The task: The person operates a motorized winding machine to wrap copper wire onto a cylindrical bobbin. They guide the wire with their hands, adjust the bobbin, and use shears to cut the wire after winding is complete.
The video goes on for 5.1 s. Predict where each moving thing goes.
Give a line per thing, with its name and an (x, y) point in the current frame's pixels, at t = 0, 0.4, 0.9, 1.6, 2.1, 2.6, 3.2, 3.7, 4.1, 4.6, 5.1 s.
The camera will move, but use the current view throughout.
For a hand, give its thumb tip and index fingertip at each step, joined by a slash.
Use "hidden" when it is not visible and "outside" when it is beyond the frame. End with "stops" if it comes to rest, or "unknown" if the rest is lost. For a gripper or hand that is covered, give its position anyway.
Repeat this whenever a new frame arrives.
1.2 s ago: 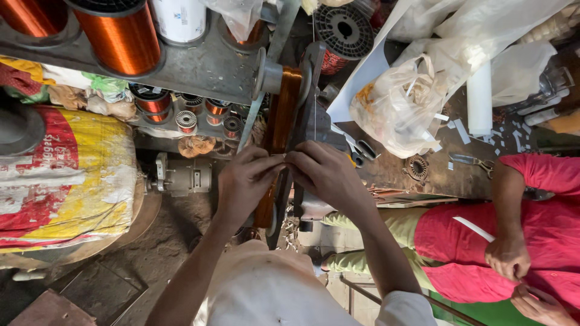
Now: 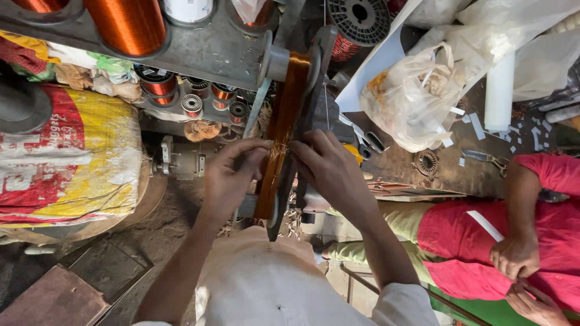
left hand: (264, 155)/(267, 144) (288, 158)/(287, 145) (262, 156)/(263, 146) (272, 158)/(273, 150) (274, 163)/(271, 156) (277, 157)/(278, 144) (280, 146)/(277, 139) (282, 156)/(279, 144) (283, 157)/(278, 143) (283, 166)/(280, 150) (267, 163)/(267, 145)
right hand: (294, 162)/(292, 145) (297, 159)/(297, 147) (287, 155)/(287, 144) (285, 151)/(277, 131) (286, 163)/(280, 150) (289, 159)/(288, 151) (292, 151)/(292, 141) (294, 153)/(295, 146) (293, 158)/(290, 150) (294, 160)/(293, 153) (301, 160)/(298, 149)

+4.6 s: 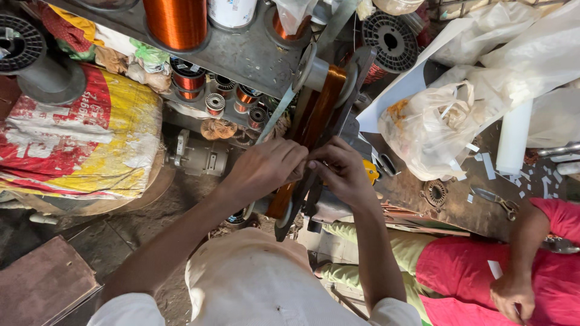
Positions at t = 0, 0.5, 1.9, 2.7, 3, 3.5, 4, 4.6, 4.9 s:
large black-handled shears: (376, 157) (376, 157) (415, 193) (283, 213) (280, 199) (285, 241) (463, 248) (327, 248) (310, 245)
thin white tying thread: hidden (349, 130) (313, 145) (314, 149) (311, 147) (320, 151) (392, 154) (375, 150) (375, 150)
left hand: (300, 169)/(300, 153) (285, 164)/(288, 147) (281, 188)/(283, 182) (283, 181)/(279, 174) (278, 183)/(274, 176) (299, 187)/(296, 180) (415, 205)/(423, 196) (286, 189)/(290, 176) (278, 195)/(277, 184)
right hand: (311, 165)/(312, 159) (319, 166)/(318, 155) (400, 216)/(402, 207) (284, 260)/(256, 236) (281, 240)/(258, 209) (287, 296)/(272, 255) (413, 246)/(424, 244) (310, 274)/(314, 257) (289, 279)/(293, 262)

